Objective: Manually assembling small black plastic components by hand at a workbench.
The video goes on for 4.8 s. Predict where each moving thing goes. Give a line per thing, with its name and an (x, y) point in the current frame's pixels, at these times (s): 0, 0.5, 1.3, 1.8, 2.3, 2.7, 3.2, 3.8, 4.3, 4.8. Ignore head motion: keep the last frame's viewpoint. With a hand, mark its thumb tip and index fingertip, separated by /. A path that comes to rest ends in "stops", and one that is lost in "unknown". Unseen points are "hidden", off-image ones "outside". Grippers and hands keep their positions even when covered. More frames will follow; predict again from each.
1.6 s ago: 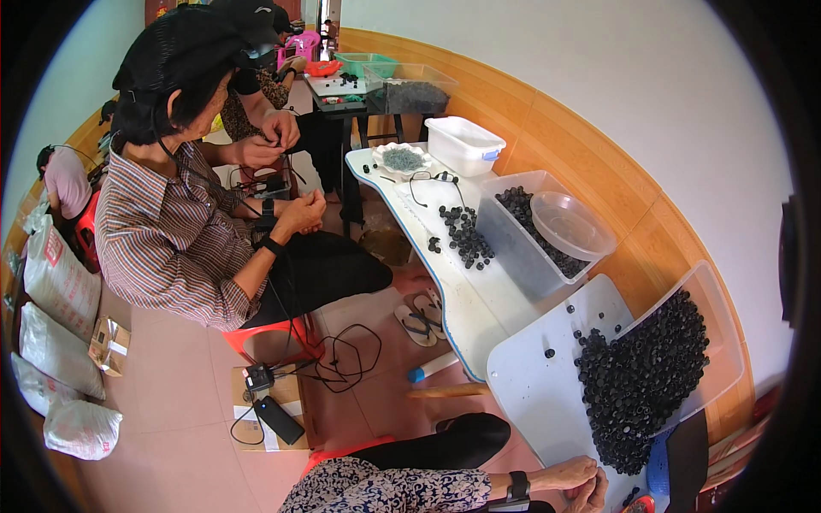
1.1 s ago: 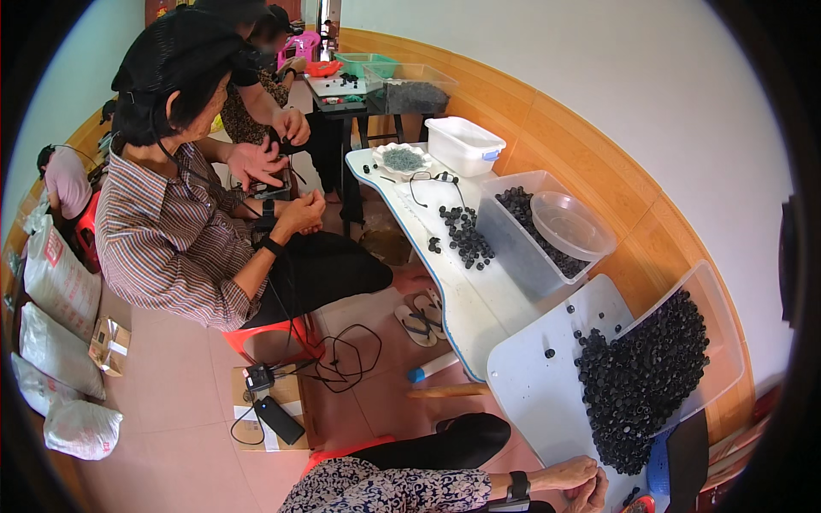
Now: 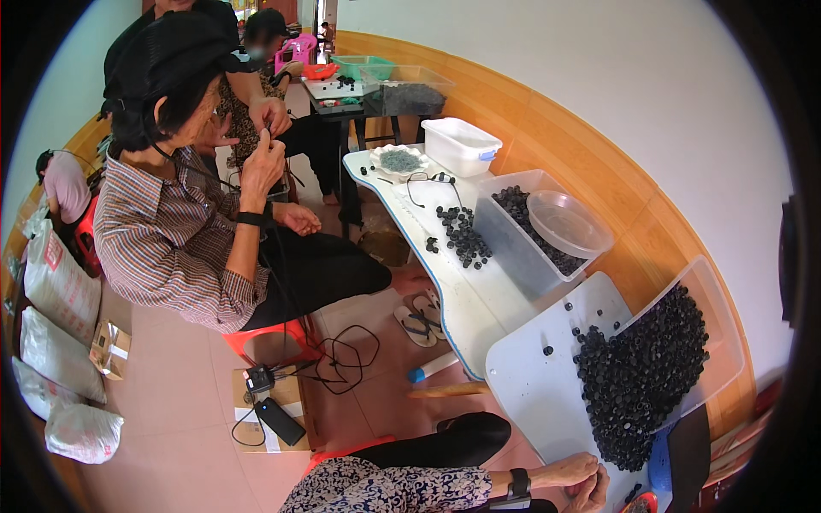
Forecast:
round black plastic cap: hidden hidden hidden hidden hidden hidden (588, 468) (592, 468) (591, 478) (594, 489)
left hand: (596, 463)/(589, 477) (597, 463)/(587, 479) (595, 460)/(588, 470) (596, 457)/(589, 466) (594, 455)/(588, 465) (590, 452)/(585, 462) (590, 460)/(583, 471) (592, 460)/(587, 470) (586, 480)/(592, 479) (587, 494)/(597, 485)
right hand: (596, 475)/(596, 469) (595, 475)/(598, 467) (593, 473)/(597, 463) (589, 471)/(595, 460) (589, 469)/(595, 458) (587, 466)/(593, 455) (584, 473)/(591, 459) (593, 472)/(596, 460) (591, 490)/(599, 479) (588, 500)/(600, 489)

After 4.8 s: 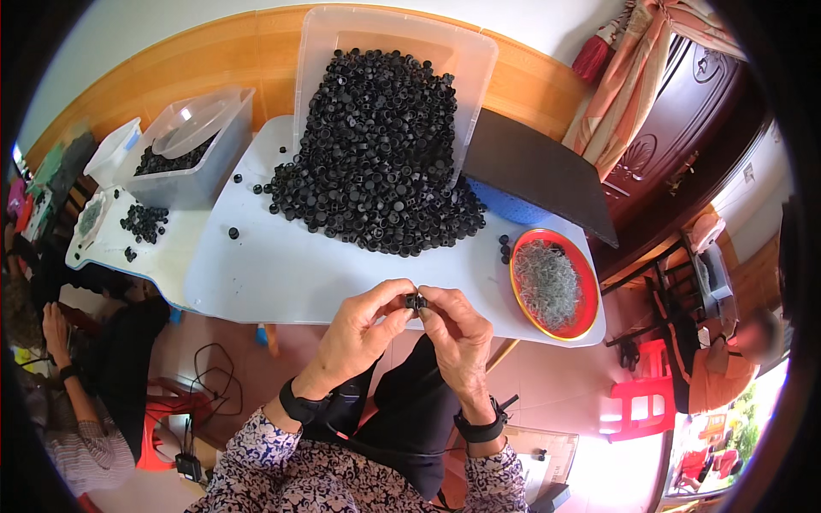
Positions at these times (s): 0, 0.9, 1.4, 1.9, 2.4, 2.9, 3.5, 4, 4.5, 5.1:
round black plastic cap: (412, 301) (392, 291) (385, 287) (381, 284) (386, 295) (391, 297) (392, 294) (396, 285) (390, 278) (397, 282)
small black insert with metal pin: (421, 303) (407, 293) (405, 289) (412, 288) (406, 298) (404, 301) (401, 298) (408, 287) (403, 280) (397, 288)
left hand: (406, 314)/(413, 293) (389, 303)/(399, 284) (380, 296)/(390, 280) (375, 289)/(389, 277) (373, 300)/(395, 288) (380, 302)/(398, 287) (382, 299)/(395, 283) (391, 290)/(407, 282) (385, 290)/(398, 272) (390, 291)/(397, 269)
right hand: (424, 315)/(422, 294) (411, 306)/(408, 285) (409, 303)/(406, 281) (412, 301)/(411, 281) (409, 311)/(406, 290) (405, 313)/(408, 294) (402, 309)/(407, 295) (413, 294)/(411, 284) (407, 292)/(405, 278) (410, 294)/(404, 282)

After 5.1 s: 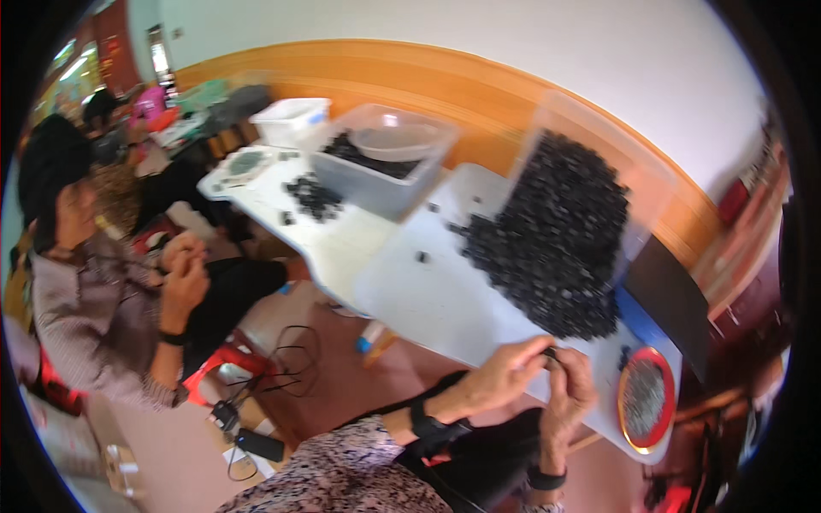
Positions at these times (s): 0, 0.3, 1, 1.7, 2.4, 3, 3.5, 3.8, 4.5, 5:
round black plastic cap: (549, 353) (539, 354) (540, 356) (539, 356) (529, 350) (531, 352) (535, 353) (537, 354) (540, 357) (540, 361)
left hand: (543, 359)/(551, 343) (536, 363)/(543, 349) (536, 363)/(547, 346) (536, 363)/(545, 351) (526, 357)/(533, 345) (527, 358)/(534, 346) (532, 357)/(538, 348) (534, 359)/(540, 347) (534, 363)/(543, 350) (536, 365)/(542, 354)
right hand: (553, 366)/(554, 355) (537, 372)/(549, 360) (542, 374)/(551, 361) (538, 375)/(549, 364) (530, 370)/(543, 358) (534, 373)/(546, 362) (536, 373)/(549, 357) (536, 373)/(550, 358) (541, 376)/(552, 361) (540, 379)/(553, 369)

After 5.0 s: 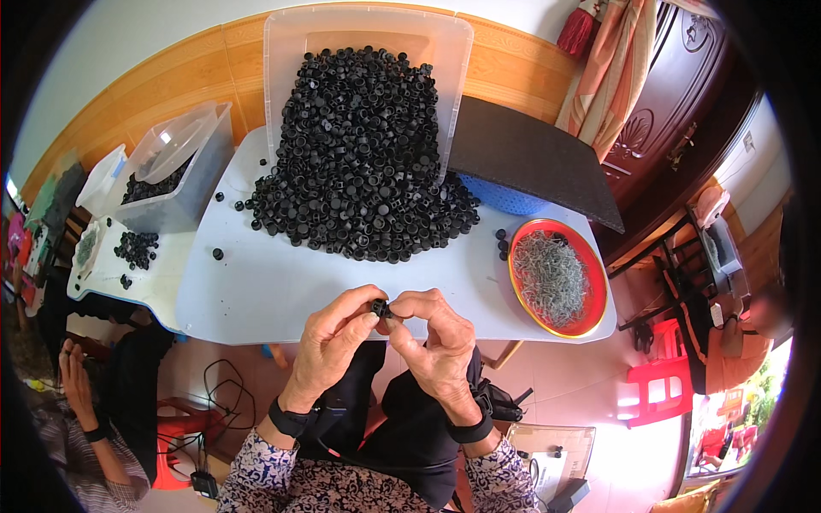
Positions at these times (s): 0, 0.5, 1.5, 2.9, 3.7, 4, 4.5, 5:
round black plastic cap: (378, 307) (383, 308) (386, 309) (382, 306) (387, 307) (391, 308) (393, 315) (396, 324)
small black insert with metal pin: (386, 313) (389, 315) (394, 313) (390, 311) (393, 312) (396, 313) (400, 320) (403, 329)
left hand: (373, 315)/(380, 296) (377, 318)/(383, 297) (380, 320)/(387, 293) (379, 318)/(382, 294) (380, 315)/(388, 293) (384, 316)/(393, 296) (391, 322)/(397, 305) (389, 331)/(402, 311)
right hand: (392, 326)/(396, 310) (397, 326)/(397, 310) (397, 324)/(401, 311) (395, 321)/(400, 307) (399, 325)/(401, 308) (402, 324)/(404, 309) (410, 326)/(409, 315) (409, 335)/(407, 323)

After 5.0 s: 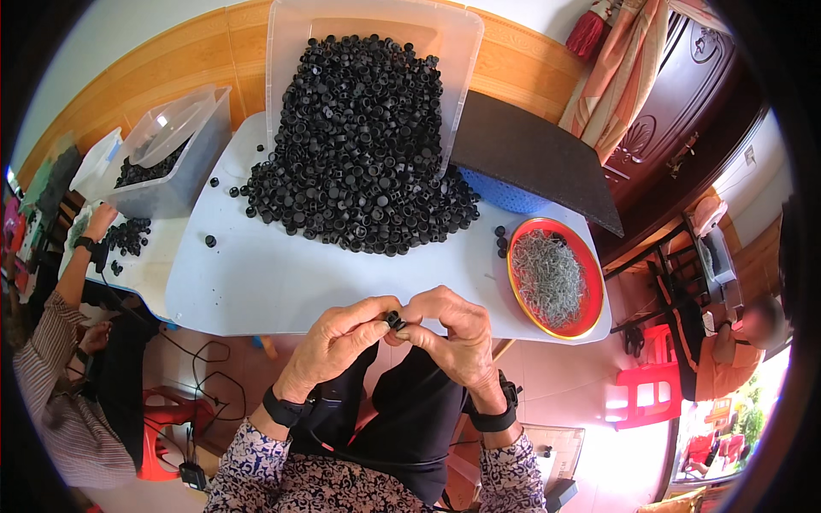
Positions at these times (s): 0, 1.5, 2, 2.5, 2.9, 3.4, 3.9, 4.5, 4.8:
left hand: (384, 325)/(398, 305) (384, 322)/(405, 316) (387, 322)/(406, 318) (394, 331)/(405, 320) (410, 337)/(407, 318) (393, 323)/(403, 314) (386, 320)/(405, 312) (393, 323)/(401, 312) (399, 324)/(409, 311)

